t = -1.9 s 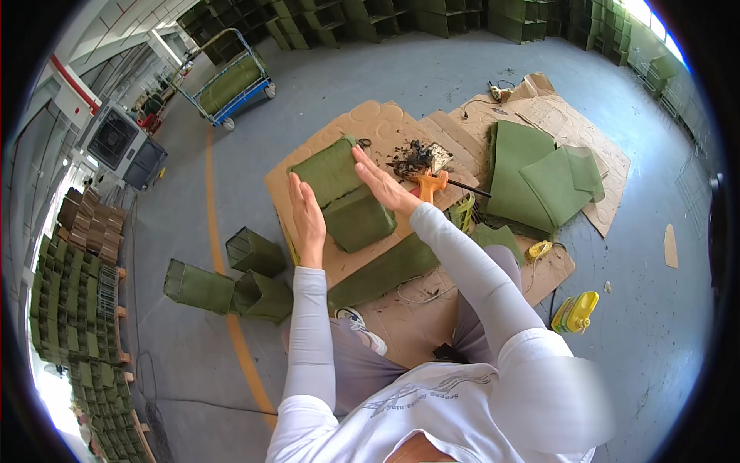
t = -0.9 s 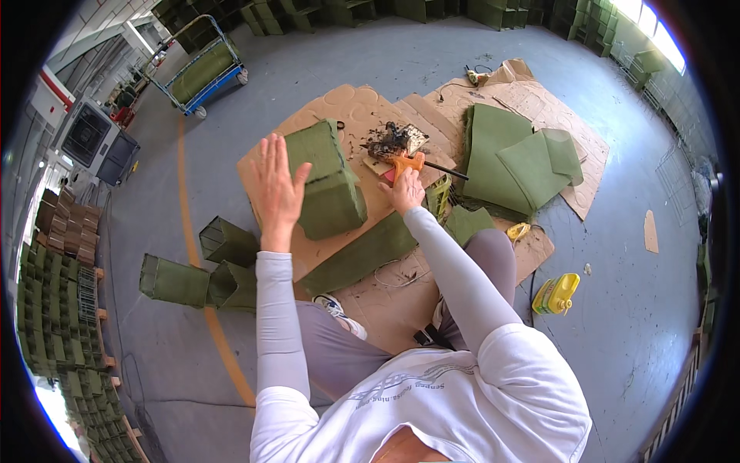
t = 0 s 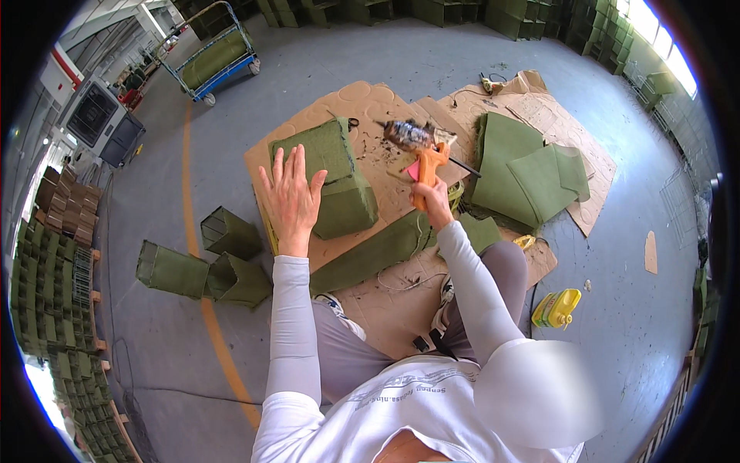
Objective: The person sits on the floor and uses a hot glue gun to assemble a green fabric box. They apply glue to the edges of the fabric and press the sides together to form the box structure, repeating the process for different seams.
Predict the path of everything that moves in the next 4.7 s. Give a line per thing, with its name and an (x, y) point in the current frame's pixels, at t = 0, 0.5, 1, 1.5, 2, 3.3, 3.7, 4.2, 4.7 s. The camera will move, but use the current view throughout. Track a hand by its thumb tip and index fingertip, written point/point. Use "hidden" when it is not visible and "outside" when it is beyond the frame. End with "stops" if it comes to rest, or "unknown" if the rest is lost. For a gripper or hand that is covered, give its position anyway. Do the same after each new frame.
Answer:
orange hot glue gun: (425, 148) (414, 148) (429, 138) (406, 143) (395, 137) (424, 147) (442, 178) (429, 161) (432, 156)
small wooden board: (430, 141) (412, 144) (420, 156) (389, 169) stops
right hand: (414, 184)/(416, 179) (406, 182)/(409, 175) (417, 167)/(418, 166) (401, 183)/(402, 174) (391, 177)/(393, 169) (411, 173)/(415, 174) (420, 188)/(423, 192) (408, 165)/(410, 173) (320, 132)/(322, 107)

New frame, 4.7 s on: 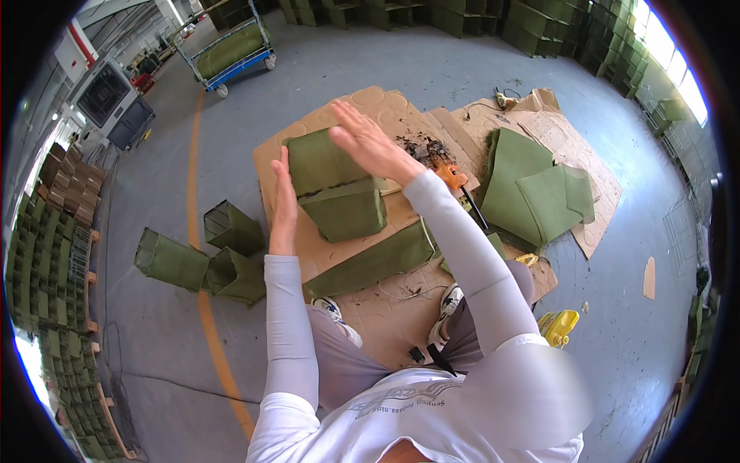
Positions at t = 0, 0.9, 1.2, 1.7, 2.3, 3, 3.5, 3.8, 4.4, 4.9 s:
green fabric box: (335, 185) (341, 183) (341, 182) (340, 187) (381, 198) (193, 260) (199, 326) (191, 274) (209, 260) (297, 187)
left hand: (270, 163)/(281, 147) (278, 169)/(287, 152) (270, 137)/(286, 127) (279, 128)/(300, 126) (315, 201)/(344, 194) (156, 232)/(163, 259) (169, 295)/(168, 317) (199, 268)/(194, 268) (186, 235)/(179, 246) (343, 217)/(333, 219)
right hand: (338, 137)/(342, 111) (369, 130)/(370, 121) (344, 101)/(346, 81) (306, 148)/(307, 130) (378, 255)/(374, 218) (403, 257)/(395, 229) (414, 262)/(405, 245) (411, 268)/(401, 254) (383, 275)/(379, 269) (374, 189)/(352, 199)

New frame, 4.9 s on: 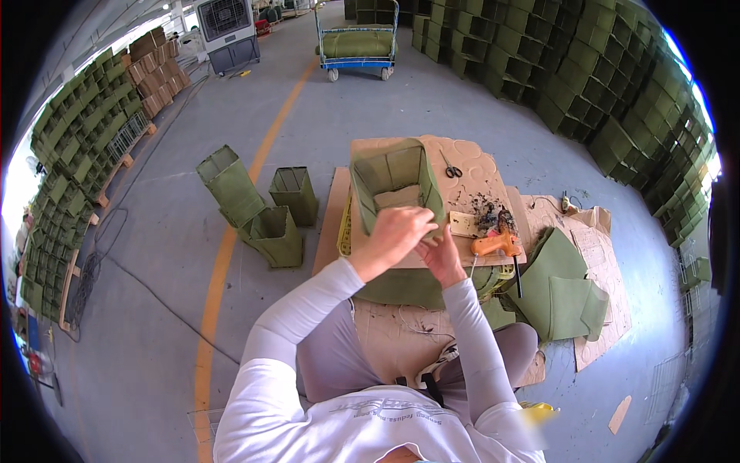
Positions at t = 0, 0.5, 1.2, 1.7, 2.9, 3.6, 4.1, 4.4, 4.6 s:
green fabric box: (395, 188) (427, 197) (426, 197) (431, 208) (429, 211) (420, 208) (423, 215) stops
orange hot glue gun: (498, 240) (498, 240) (498, 240) (498, 240) (521, 217) (509, 266) (466, 296) (445, 309) (441, 314)
left hand: (433, 227)/(423, 225) (446, 211)/(446, 192) (410, 168)/(403, 166) (413, 178)/(406, 174) (415, 186)/(409, 183) (408, 185)/(403, 181) (412, 191)/(404, 188) (406, 194)/(400, 189) (404, 197)/(397, 193)
right hand: (449, 223)/(425, 222) (468, 213)/(459, 213) (462, 211)/(461, 208) (486, 262)/(485, 265) (500, 227)/(510, 221) (495, 281)/(494, 264) (447, 319)/(447, 304) (428, 331)/(428, 320) (424, 336)/(423, 325)

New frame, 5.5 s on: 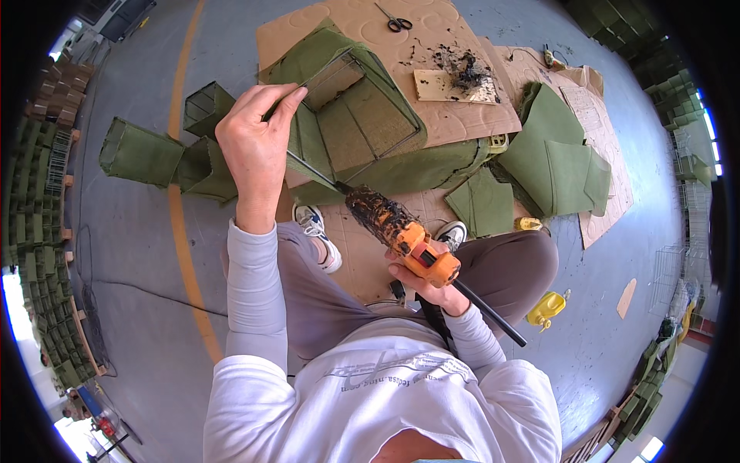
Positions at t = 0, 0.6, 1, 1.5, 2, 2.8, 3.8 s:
orange hot glue gun: (408, 240) (405, 244) (406, 242) (405, 245) (401, 244) (395, 236) (396, 227)
left hand: (298, 91)/(288, 87) (299, 103)/(288, 99) (300, 105)/(291, 100) (300, 105)/(291, 100) (304, 104)/(294, 100) (309, 106)/(299, 102) (317, 106)/(306, 101)
right hand: (390, 271)/(396, 251) (390, 275)/(396, 255) (390, 274)/(395, 253) (389, 278)/(395, 256) (385, 276)/(390, 255) (377, 269)/(382, 248) (376, 261)/(383, 241)

